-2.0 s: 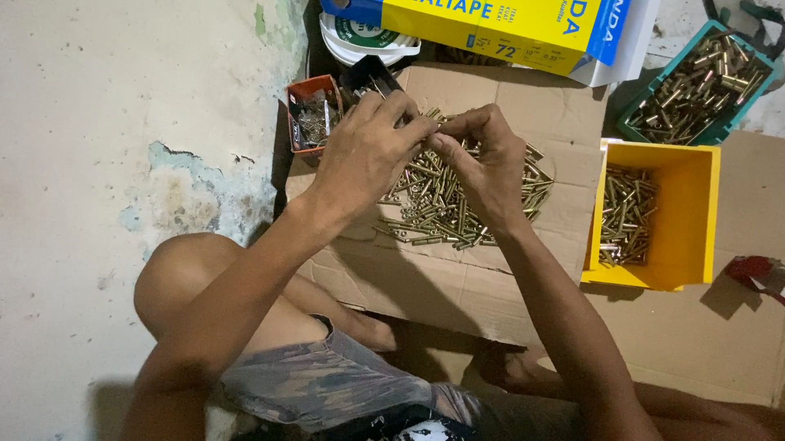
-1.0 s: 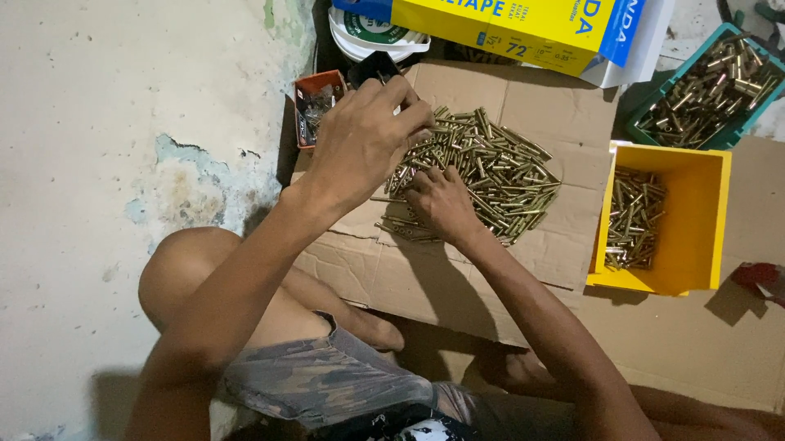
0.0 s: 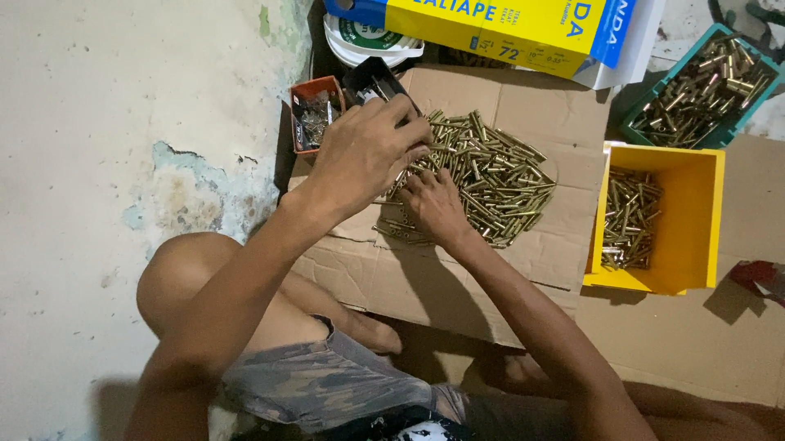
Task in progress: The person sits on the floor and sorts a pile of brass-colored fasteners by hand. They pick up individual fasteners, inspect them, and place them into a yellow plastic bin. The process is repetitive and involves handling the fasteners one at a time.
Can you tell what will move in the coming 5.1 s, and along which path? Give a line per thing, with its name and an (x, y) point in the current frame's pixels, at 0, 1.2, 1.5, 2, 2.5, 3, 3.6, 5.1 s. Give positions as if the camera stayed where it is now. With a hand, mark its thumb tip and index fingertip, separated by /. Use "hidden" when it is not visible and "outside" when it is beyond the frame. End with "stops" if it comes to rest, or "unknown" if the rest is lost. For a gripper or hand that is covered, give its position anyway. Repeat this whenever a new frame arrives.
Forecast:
brass-colored anchor bolt: (430, 147) (423, 125) (429, 131) (432, 127) (429, 130) (431, 132) (429, 126) (436, 136)
left hand: (425, 144)/(427, 133) (412, 130)/(407, 123) (420, 131)/(416, 128) (420, 130)/(416, 127) (417, 135)/(414, 128) (423, 136)/(427, 132) (424, 126)/(428, 127) (426, 139)/(430, 139)
right hand: (409, 204)/(410, 202) (436, 140)/(450, 132) (423, 157)/(438, 148) (442, 132)/(458, 128) (436, 139)/(448, 130) (435, 137)/(451, 102) (414, 191)/(413, 184) (461, 133)/(469, 111)

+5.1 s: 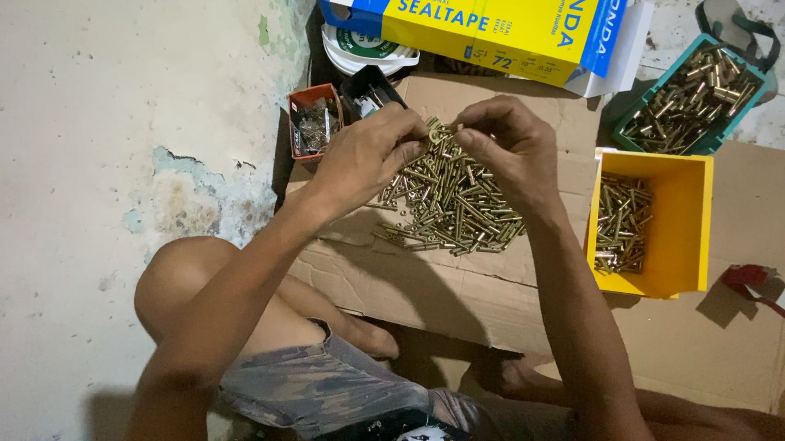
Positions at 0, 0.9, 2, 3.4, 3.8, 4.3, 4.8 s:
small brass nut: (457, 127) (443, 138) (449, 139) hidden hidden hidden hidden
right hand: (455, 135)/(463, 115) (447, 144)/(446, 127) (456, 143)/(454, 131) (440, 152)/(441, 155) (441, 149)/(444, 137) (441, 149)/(442, 145) (450, 146)/(454, 136)

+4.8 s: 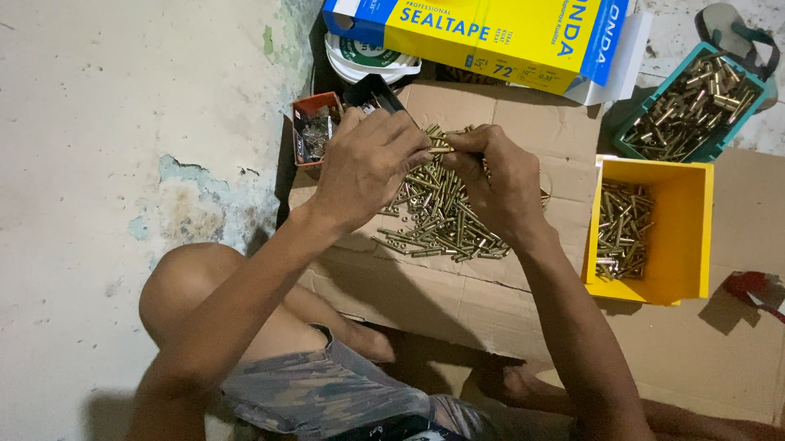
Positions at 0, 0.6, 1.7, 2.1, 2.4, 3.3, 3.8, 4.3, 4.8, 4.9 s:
left hand: (432, 150)/(424, 148) (439, 152)/(430, 150) (473, 158)/(472, 136) (460, 144)/(463, 128) (460, 151)/(458, 131) (441, 147)/(442, 133) (441, 152)/(438, 136) (429, 162)/(435, 148) (399, 168)/(403, 156) (403, 171)/(407, 157)
right hand: (453, 150)/(456, 141) (456, 152)/(457, 140) (713, 157)/(715, 155) (691, 166)/(696, 162) (668, 159)/(681, 150) (575, 162)/(549, 171) (688, 175)/(629, 195) (536, 103)/(525, 87) (477, 157)/(477, 148) (476, 156)/(474, 150)

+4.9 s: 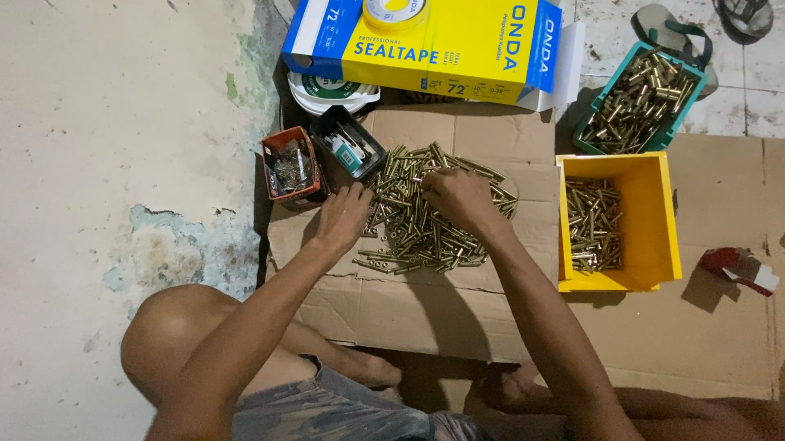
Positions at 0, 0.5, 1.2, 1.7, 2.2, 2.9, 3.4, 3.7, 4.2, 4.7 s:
brass-colored anchor bolt: hidden (395, 202) (403, 176) (403, 162) (392, 160) (391, 169) stops
left hand: (365, 212)/(367, 198) (378, 209)/(373, 206) (400, 176)/(396, 172) (393, 168)/(391, 164) (385, 163)/(382, 165) (382, 167)/(378, 169) stops
right hand: (428, 193)/(426, 187) (423, 200)/(425, 195) (407, 186)/(406, 179) (413, 168)/(412, 154) (404, 207)/(405, 192) (417, 194)/(416, 184) (448, 169)/(445, 160) (435, 178)/(427, 166) (431, 183)/(430, 176) (435, 184)/(434, 178)

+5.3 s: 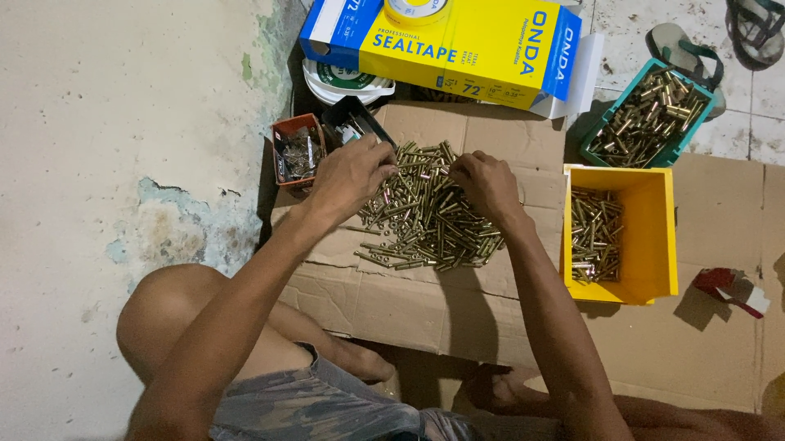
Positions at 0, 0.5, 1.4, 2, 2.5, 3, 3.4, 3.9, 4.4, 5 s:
brass-colored anchor bolt: (402, 165) (395, 170) (407, 165) (408, 163) (410, 163) (412, 162) (415, 167) (401, 148) (395, 149) (395, 157)
left hand: (396, 168)/(388, 166) (391, 167)/(381, 166) (390, 164)/(384, 160) (390, 162)/(385, 159) (399, 159)/(392, 154) (404, 162)/(398, 156) (409, 161)/(405, 157) (383, 153)/(384, 153) (377, 149)/(375, 148) (380, 160)/(379, 157)
right hand: (454, 174)/(453, 169) (443, 188)/(443, 176) (430, 164)/(432, 156) (427, 167)/(430, 158) (420, 168)/(420, 155) (425, 157)/(431, 155) (422, 165)/(431, 151) (448, 175)/(450, 173) (409, 214)/(407, 209) (401, 217)/(402, 211)

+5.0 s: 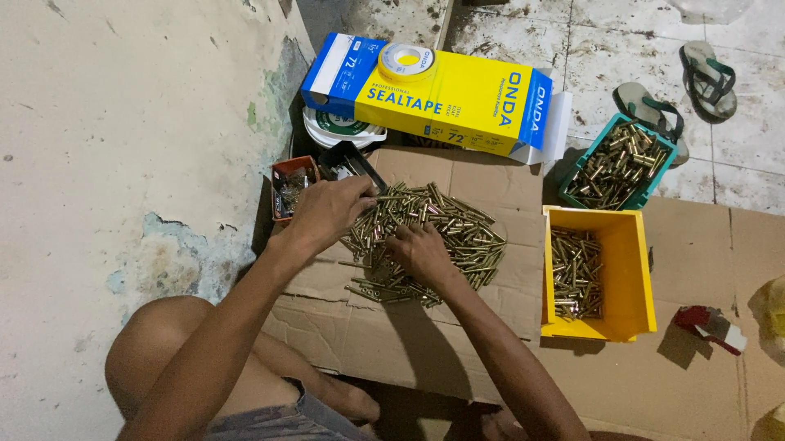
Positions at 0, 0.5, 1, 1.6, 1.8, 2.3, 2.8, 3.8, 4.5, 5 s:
right hand: (392, 252)/(393, 247) (405, 249)/(401, 246) (418, 232)/(413, 231) (482, 219)/(481, 215) (464, 223)/(463, 218) (451, 233)/(454, 223) (449, 225)/(452, 217) (470, 221)/(468, 213) (430, 204)/(428, 197) (405, 219)/(404, 215)

